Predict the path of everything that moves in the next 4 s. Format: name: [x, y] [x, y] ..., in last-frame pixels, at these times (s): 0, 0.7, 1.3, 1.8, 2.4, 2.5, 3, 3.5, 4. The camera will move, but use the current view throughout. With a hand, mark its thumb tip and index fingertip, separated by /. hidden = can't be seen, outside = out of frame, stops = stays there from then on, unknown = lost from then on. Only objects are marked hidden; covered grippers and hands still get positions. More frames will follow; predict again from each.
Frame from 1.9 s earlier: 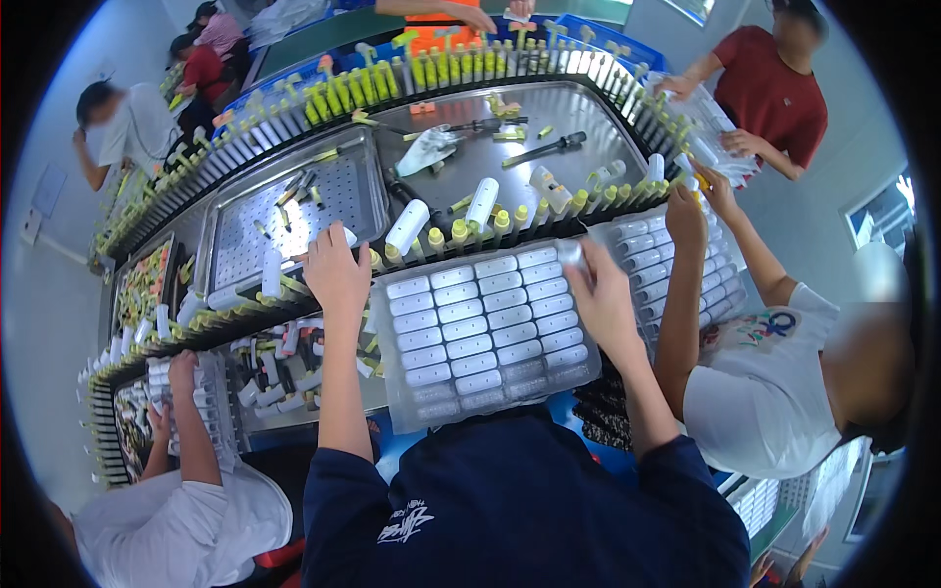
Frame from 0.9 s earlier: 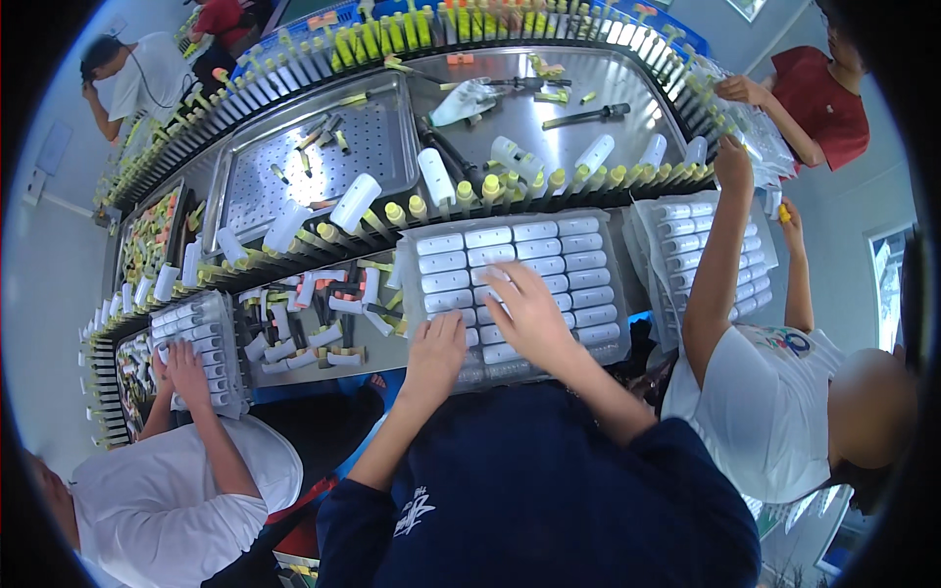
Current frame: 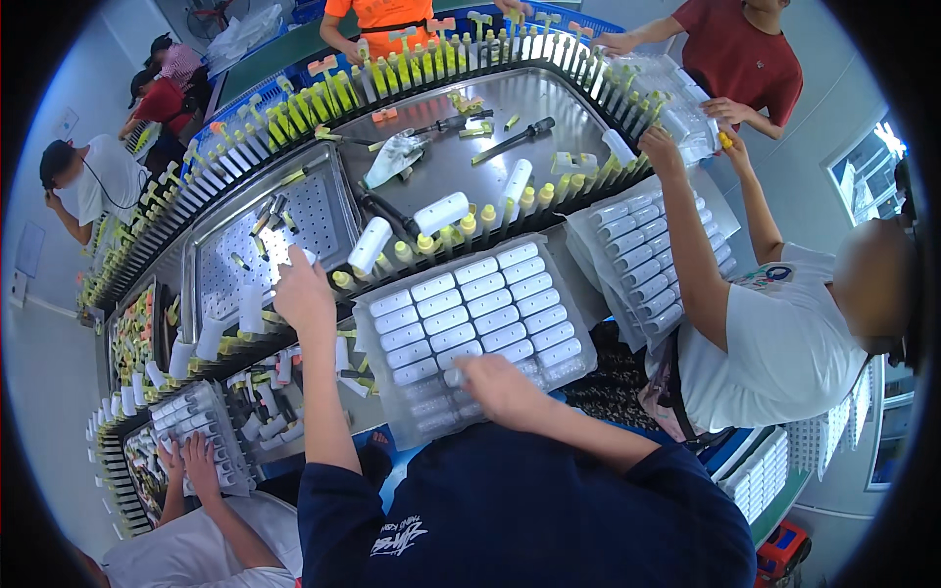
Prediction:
white plastic casing: [304, 260] [224, 323] hidden hidden hidden hidden hidden hidden hidden
white plastic casing: [459, 376] [473, 172] [381, 240] hidden hidden hidden hidden hidden hidden
white plastic casing: [457, 353] [457, 353] [466, 363] [482, 314] [442, 364] [427, 370] [395, 388] [433, 361] [442, 341]
white plastic casing: [559, 353] [559, 353] [559, 348] [550, 342] [593, 172] [547, 151] [472, 195] hidden hidden
left hand: [316, 263]/[294, 256] [438, 382]/[436, 367] [475, 375]/[477, 356] [477, 321]/[463, 292] [447, 363]/[431, 342] [429, 374]/[413, 354] [401, 388]/[389, 373] [439, 368]/[424, 353] [441, 343]/[434, 328]
right hand: [469, 385]/[460, 364] [456, 197]/[470, 172] [563, 358]/[552, 341] [548, 358]/[544, 340] [587, 179]/[589, 183] [538, 149]/[549, 152] [483, 262]/[487, 213] [540, 346]/[541, 325] [545, 330]/[552, 314]

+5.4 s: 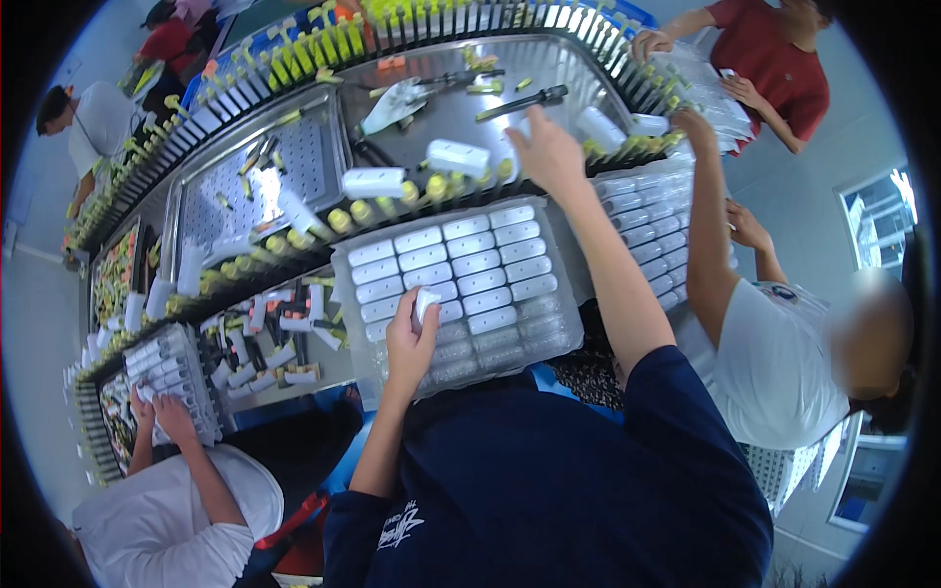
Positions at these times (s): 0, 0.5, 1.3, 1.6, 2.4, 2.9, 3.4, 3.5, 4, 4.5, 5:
white plastic casing: [426, 306] [423, 275] [488, 243] [521, 153] [424, 135] [341, 181] [284, 211] [271, 217] hidden hidden hidden
white plastic casing: [519, 129] [420, 149] hidden hidden hidden hidden hidden hidden hidden hidden hidden
white plastic casing: [493, 319] [493, 319] [487, 312] [484, 313] [488, 296] [514, 274] [514, 266] [521, 257] [537, 278] [561, 220] [457, 141]
white plastic casing: [379, 329] [379, 329] [379, 329] [379, 329] [379, 329] [379, 329] [379, 329] [379, 329] [379, 329] [391, 326] [358, 326]
left hand: [434, 305]/[424, 288] [434, 278]/[426, 257] [477, 212]/[493, 215] [529, 125]/[519, 132] [438, 120]/[413, 131] [343, 167]/[317, 176] [296, 200]/[274, 211] [284, 206]/[262, 215] [324, 305]/[314, 293] [399, 335]/[393, 315] [356, 334]/[349, 309]
right hand: [503, 133]/[528, 122] [415, 178]/[422, 147] [471, 346]/[463, 331] [475, 332]/[467, 321] [502, 308]/[499, 281] [515, 280]/[516, 253] [508, 263]/[502, 249] [513, 252]/[506, 242] [533, 266]/[523, 267] [562, 201]/[552, 207] [436, 156]/[459, 133]

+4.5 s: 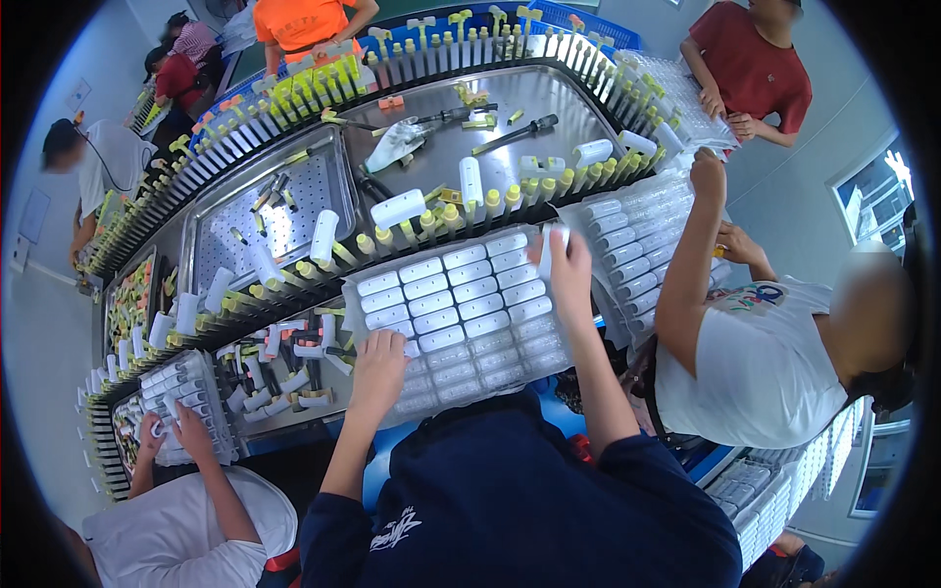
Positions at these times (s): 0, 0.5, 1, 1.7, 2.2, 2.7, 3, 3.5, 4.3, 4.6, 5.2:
white plastic casing: [554, 247] [456, 178] [387, 217] hidden hidden hidden hidden hidden hidden hidden hidden
white plastic casing: [400, 350] [370, 349] [391, 327] [469, 285] [500, 179] [420, 196] [363, 216] hidden hidden hidden hidden
white plastic casing: [529, 309] [529, 309] [527, 311] [548, 303] [556, 315] [508, 199] [463, 158] [329, 206] hidden hidden hidden
left hand: [408, 360]/[402, 340] [368, 356]/[361, 334] [402, 329]/[391, 307] [486, 289]/[477, 264] [508, 192]/[507, 169] [432, 214]/[418, 177] [382, 530]/[390, 505] [225, 380]/[218, 350] [202, 415]/[210, 400] [398, 348]/[397, 331] [387, 342]/[384, 320]
right hand: [554, 230]/[545, 235] [438, 193]/[458, 171] [512, 316]/[521, 297] [547, 296]/[554, 284] [581, 293]/[556, 304] [502, 179]/[512, 187] [444, 157]/[472, 155] [333, 225]/[337, 214] [466, 334]/[461, 322] [470, 338]/[465, 327] [493, 330]/[479, 307]

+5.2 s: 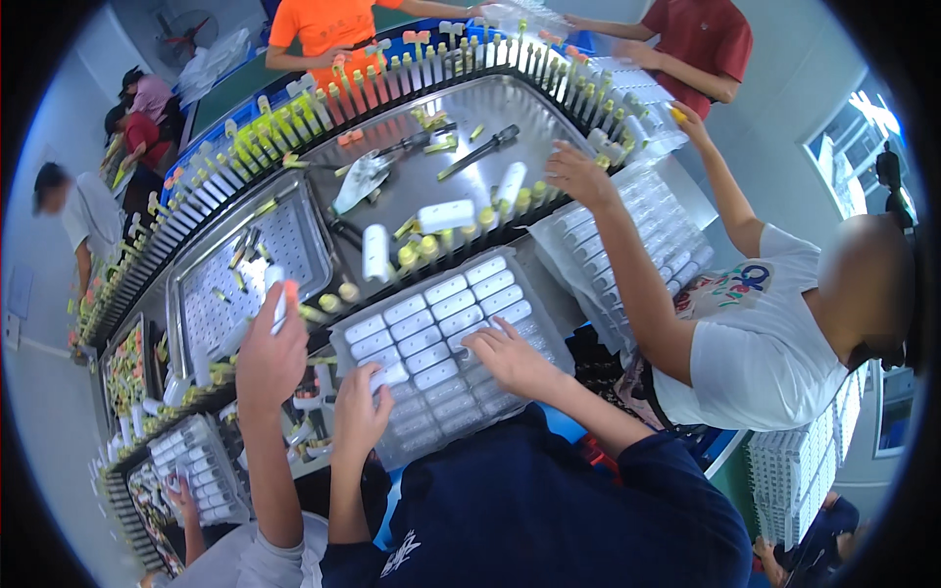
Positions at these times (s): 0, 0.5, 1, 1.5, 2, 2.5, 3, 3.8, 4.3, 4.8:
white plastic casing: [475, 356] [511, 331] [541, 337] [554, 336] [525, 318] [558, 144] [464, 191] hidden hidden hidden
white plastic casing: [387, 378] [438, 340] [478, 175] [438, 210] [362, 243] [233, 337] hidden hidden hidden hidden
white plastic casing: [435, 375] [435, 375] [435, 375] [435, 375] [435, 375] [435, 375] [441, 369] [459, 300] [413, 214] [368, 248]
white plastic casing: [512, 313] [512, 313] [512, 313] [512, 313] [512, 313] [512, 313] [512, 313] [508, 318] [514, 249] [449, 224]
left hand: [382, 389]/[375, 368] [442, 343]/[435, 328] [494, 176]/[475, 184] [444, 221]/[429, 211] [369, 251]/[353, 244] [389, 386]/[372, 368] [439, 375]/[435, 359] [457, 288]/[449, 274] [420, 207]/[404, 210] [380, 252]/[359, 254]
right hand: [486, 360]/[468, 341] [502, 328]/[493, 327] [541, 320]/[525, 328] [555, 320]/[542, 328] [523, 302]/[509, 307] [544, 132]/[555, 143] [453, 196]/[469, 158] [505, 324]/[498, 307] [526, 233]/[513, 230] [443, 210]/[446, 206]

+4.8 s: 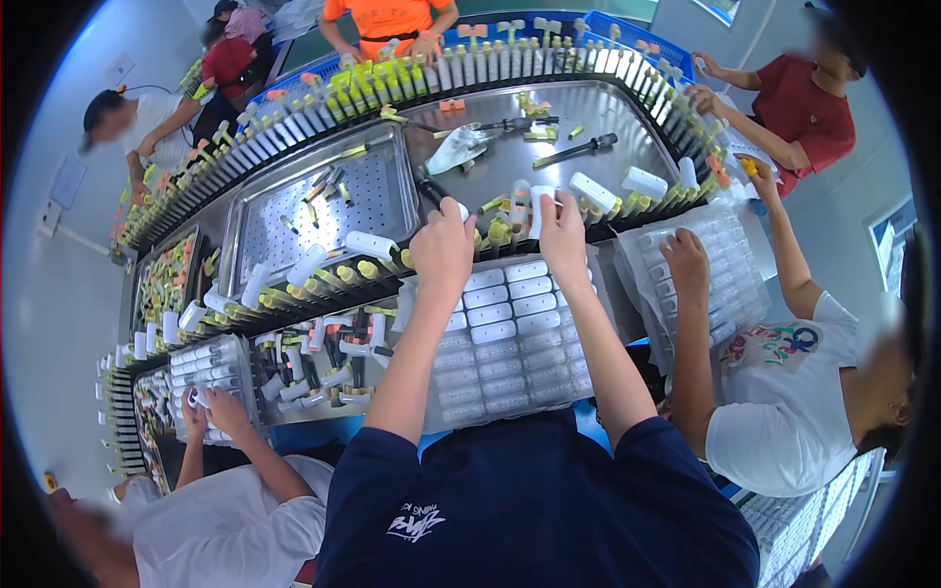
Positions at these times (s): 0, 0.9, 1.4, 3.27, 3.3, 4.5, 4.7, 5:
white plastic casing: [457, 213] [368, 245] hidden hidden hidden hidden hidden hidden
white plastic casing: [543, 210] [443, 224] hidden hidden hidden hidden hidden hidden
white plastic casing: hidden [442, 323] [471, 327] [487, 328] [486, 328] [488, 324] [540, 271] [590, 168]
white plastic casing: [493, 332] [485, 335] [492, 331] [527, 340] [526, 340] [529, 335] stops
left hand: [471, 219]/[450, 217] [450, 335]/[451, 316] [462, 324]/[464, 307] [483, 315]/[489, 319] [483, 315]/[489, 319] [484, 312]/[490, 313] [542, 268]/[536, 260] [602, 172]/[575, 171]
right hand: [543, 196]/[544, 193] [490, 345]/[479, 331] [480, 340]/[479, 322] [518, 341]/[519, 334] [517, 341]/[519, 334] [526, 335]/[529, 326] stops

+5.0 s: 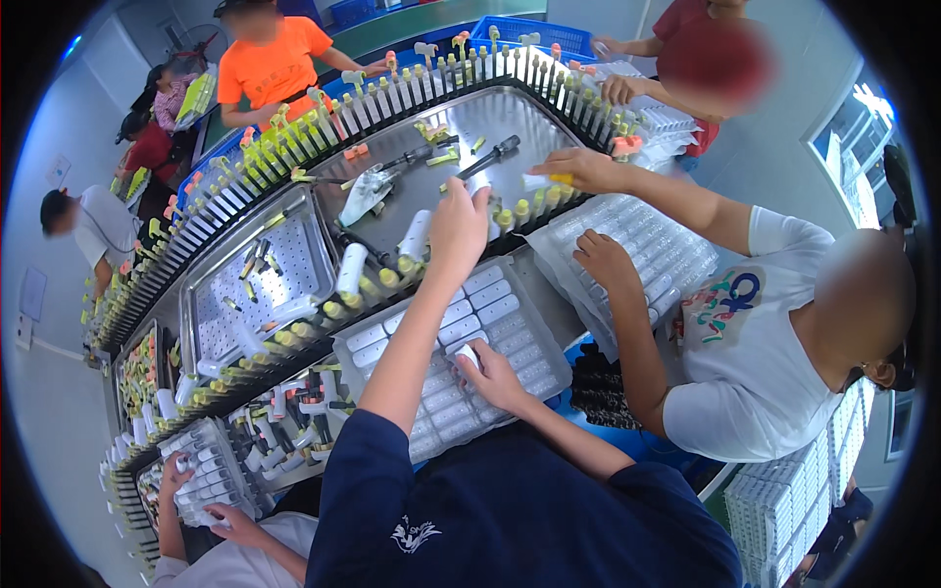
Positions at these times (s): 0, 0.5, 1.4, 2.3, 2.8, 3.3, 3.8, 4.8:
white plastic casing: [473, 187] [425, 229] hidden hidden hidden hidden hidden hidden
white plastic casing: [468, 357] [465, 361] [496, 174] [354, 276] hidden hidden hidden hidden
white plastic casing: [369, 353] [369, 355] [369, 358] [362, 349] [457, 269] [388, 233] [324, 253] hidden
white plastic casing: [466, 347] [466, 347] [466, 347] [464, 345] [472, 333] [494, 258] [405, 226] hidden
left hand: [485, 187]/[462, 193] [435, 235]/[417, 229] [390, 367]/[377, 354] [377, 358]/[372, 343] [454, 252]/[457, 256] [392, 219]/[385, 234] [332, 249]/[322, 265] [333, 352]/[320, 333]
right hand: [457, 358]/[459, 353] [456, 360]/[459, 357] [472, 181]/[499, 174] [454, 362]/[448, 348] [463, 356]/[454, 345] [502, 245]/[496, 234] [390, 239]/[402, 227] [385, 368]/[377, 355]

